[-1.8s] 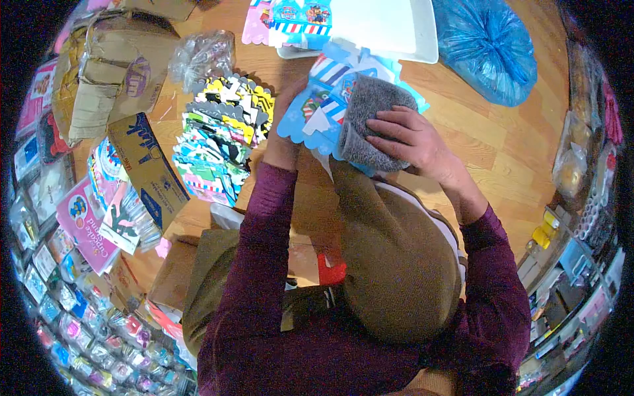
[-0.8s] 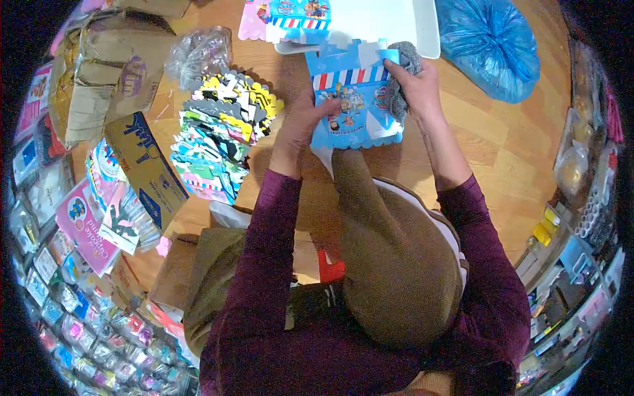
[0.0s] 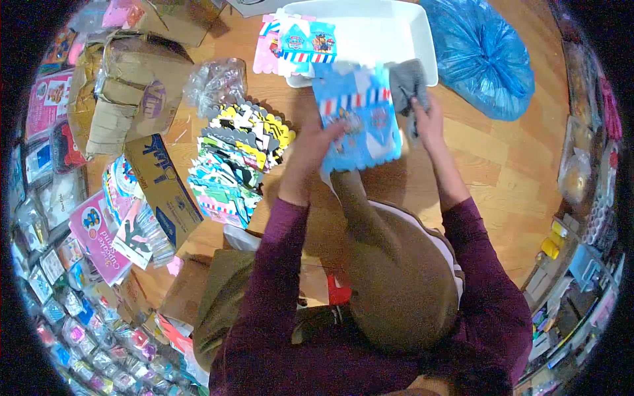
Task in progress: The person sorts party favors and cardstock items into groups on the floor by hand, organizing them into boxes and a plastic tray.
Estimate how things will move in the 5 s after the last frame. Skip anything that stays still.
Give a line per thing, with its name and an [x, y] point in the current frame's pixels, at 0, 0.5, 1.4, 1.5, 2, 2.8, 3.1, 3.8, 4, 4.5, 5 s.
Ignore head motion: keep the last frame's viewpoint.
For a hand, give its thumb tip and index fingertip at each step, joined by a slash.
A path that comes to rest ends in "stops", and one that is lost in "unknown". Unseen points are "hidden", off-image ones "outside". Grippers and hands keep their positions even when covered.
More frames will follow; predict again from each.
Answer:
gray cleaning cloth: [408, 87] [419, 122] [424, 125] [421, 124] [386, 128] [384, 133] [389, 136] [426, 130] [427, 135] [410, 125] [420, 127]
stack of blue Paw Patrol flat boxes: [355, 115] [310, 41] hidden hidden hidden hidden hidden hidden hidden hidden hidden
blue Paw Patrol flat box: [359, 117] [311, 42] [308, 51] stops
blue-and-white striped baby flat box: hidden hidden hidden hidden hidden hidden hidden [297, 161] [365, 139] [397, 136] [410, 134]
thick stack of Peppa Pig flat boxes: hidden hidden hidden hidden [206, 215] [190, 208] [188, 196] [296, 176] [381, 156] [399, 144] [403, 143]
left hand: [344, 119]/[340, 103] [304, 36]/[294, 25] [318, 103]/[306, 76] [314, 141]/[298, 117] [239, 209]/[207, 216] [214, 217]/[194, 205] [202, 210]/[193, 203] [273, 171]/[265, 158] [354, 137]/[347, 120] [406, 145]/[385, 118] [419, 147]/[403, 118]
right hand: [413, 101]/[415, 92] [422, 129]/[422, 122] [427, 130]/[426, 126] [424, 130]/[423, 126] [389, 131]/[389, 126] [388, 137]/[389, 131] [394, 139]/[395, 132] [429, 133]/[430, 125] [429, 141]/[428, 136] [410, 128]/[407, 123] [415, 133]/[413, 125]

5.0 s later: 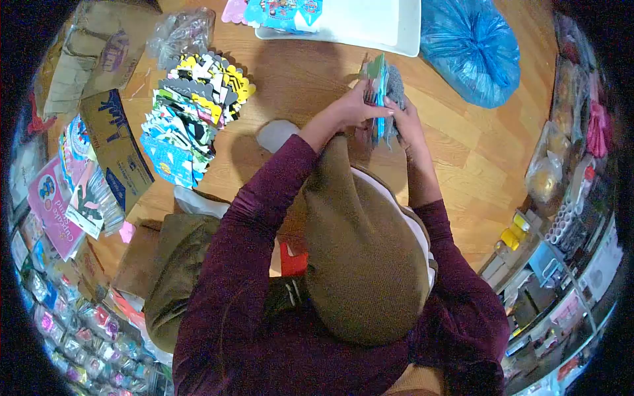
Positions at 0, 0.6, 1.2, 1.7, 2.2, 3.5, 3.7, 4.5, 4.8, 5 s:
gray cleaning cloth: [393, 94] [418, 108] [424, 92] [341, 62] [391, 46] [377, 99] [384, 108] [378, 94] stops
blue-and-white striped baby flat box: [381, 99] [389, 110] [377, 101] [352, 100] [357, 92] [304, 1] [295, 1] stops
small bunch of Peppa Pig flat boxes: hidden [336, 95] [329, 79] [329, 79] [329, 79] [329, 79] [329, 79] [336, 90] stops
thick stack of Peppa Pig flat boxes: [376, 99] [332, 98] [269, 73] stops
left hand: [390, 113]/[375, 83] [313, 98]/[311, 94] [361, 99]/[363, 93] [335, 85]/[337, 72] [337, 88]/[336, 79] outside outside [315, 103]/[305, 93] [327, 108]/[313, 91] [330, 110]/[318, 93]
right hand: [387, 98]/[385, 91] [412, 106]/[409, 99] [421, 92]/[419, 85] [342, 97]/[340, 65] [402, 73]/[379, 68] [389, 96]/[379, 91] [395, 103]/[387, 98] [371, 98]/[371, 94] stops

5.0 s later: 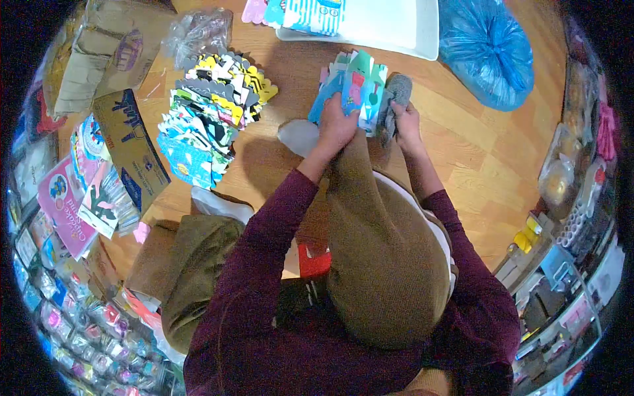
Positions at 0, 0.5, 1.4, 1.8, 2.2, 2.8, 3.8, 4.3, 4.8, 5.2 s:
gray cleaning cloth: [396, 99] [351, 90] [377, 67] [373, 76] [350, 95] hidden [384, 84] [422, 105] [403, 111] [421, 124]
small bunch of Peppa Pig flat boxes: [363, 93] [311, 98] [354, 101] [358, 110] [359, 90] [389, 91] [350, 107] [325, 110] [329, 113] [319, 110]
left hand: [352, 113]/[340, 95] [349, 104]/[342, 79] [350, 119]/[354, 104] [351, 125]/[351, 105] [348, 119]/[344, 96] [347, 108]/[353, 87] [322, 98]/[338, 92] [297, 101]/[307, 97] [303, 105]/[303, 97] [297, 103]/[295, 94]
right hand: [391, 104]/[390, 99] [351, 124]/[352, 101] [371, 95]/[373, 73] [366, 105]/[365, 80] [359, 123]/[346, 100] [418, 91]/[403, 82] [383, 98]/[381, 93] [434, 103]/[428, 104] [399, 104]/[414, 86] [416, 110]/[421, 106]

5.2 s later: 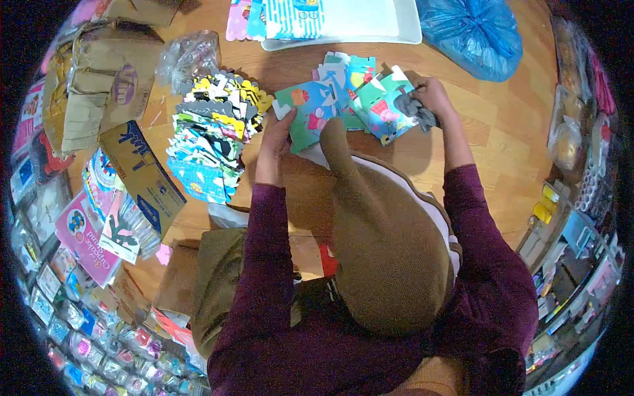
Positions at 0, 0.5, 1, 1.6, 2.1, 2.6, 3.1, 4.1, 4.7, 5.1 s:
gray cleaning cloth: [419, 109] [364, 112] [398, 118] [418, 126] [344, 94] [394, 24] outside [296, 143] [260, 173] [260, 173]
small bunch of Peppa Pig flat boxes: [313, 111] [321, 106] [315, 112] [305, 104] [327, 94] outside outside [297, 12] stops
thick stack of Peppa Pig flat boxes: [349, 81] [349, 81] [349, 81] [349, 81] [349, 81] [349, 81] [349, 81] [349, 81] [341, 94] [348, 92]
left hand: [294, 108]/[291, 101] [305, 98]/[307, 95] [297, 110]/[299, 105] [286, 102]/[288, 97] [314, 100]/[313, 90] [286, 123]/[274, 110] [269, 151]/[266, 144] [267, 148]/[260, 135] [296, 124]/[282, 112] [326, 89]/[316, 92]
right hand: [411, 95]/[416, 91] [346, 90]/[344, 79] [394, 105]/[404, 85] [406, 107]/[410, 102] [340, 73]/[335, 59] outside outside [293, 116]/[290, 111] [356, 99]/[374, 92] [362, 94]/[371, 91]

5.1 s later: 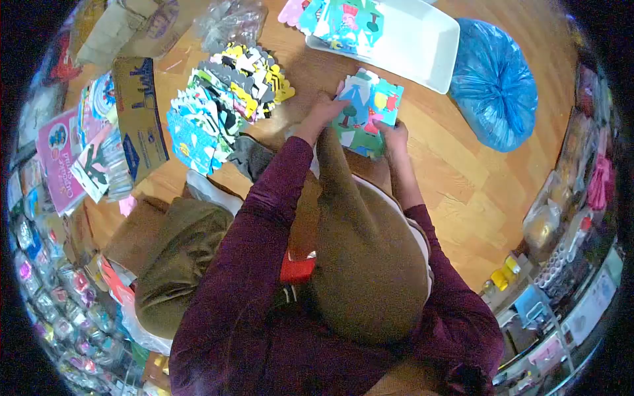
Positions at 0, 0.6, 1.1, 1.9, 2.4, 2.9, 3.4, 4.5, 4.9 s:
thick stack of Peppa Pig flat boxes: [367, 113] [400, 136] [399, 123] [382, 108] [372, 100] [356, 96] [364, 100] [343, 95] [355, 88]
left hand: [345, 102]/[334, 102] [377, 128]/[376, 94] [379, 123]/[384, 102] [364, 96]/[364, 93] [343, 96]/[352, 94] [326, 93]/[336, 90] [335, 100]/[343, 95] [327, 94]/[334, 88] [331, 83]/[339, 77]
right hand: [375, 120]/[383, 120] [412, 132]/[425, 116] [407, 130]/[409, 115] [404, 109]/[403, 96] [439, 91]/[440, 83] [407, 81]/[428, 51] [414, 89]/[421, 74] [446, 77]/[464, 58] [406, 83]/[416, 72]

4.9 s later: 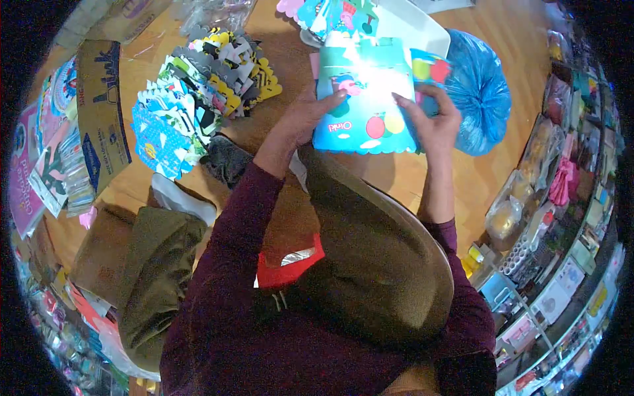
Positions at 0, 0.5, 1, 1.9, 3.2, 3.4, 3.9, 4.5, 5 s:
thick stack of Peppa Pig flat boxes: [366, 97] [376, 98] [366, 93] [353, 97] [357, 104] [374, 63] [352, 14] [347, 17] [364, 12]
stack of pink and blue flat boxes: [294, 8] [294, 8] [294, 8] [294, 8] [294, 8] [294, 8] outside outside outside
left hand: [342, 89]/[344, 82] [341, 87]/[350, 85] [342, 80]/[347, 78] [325, 86]/[330, 80] [339, 103]/[348, 100] [372, 56]/[375, 59] outside [335, 21]/[313, 10] [356, 19]/[346, 0]
right hand: [416, 99]/[426, 89] [425, 97]/[433, 96] [456, 100]/[459, 90] [450, 97]/[457, 96] [379, 111]/[388, 86] [393, 75]/[400, 67] [363, 32]/[380, 31] [352, 29]/[366, 22] [357, 28]/[356, 20]

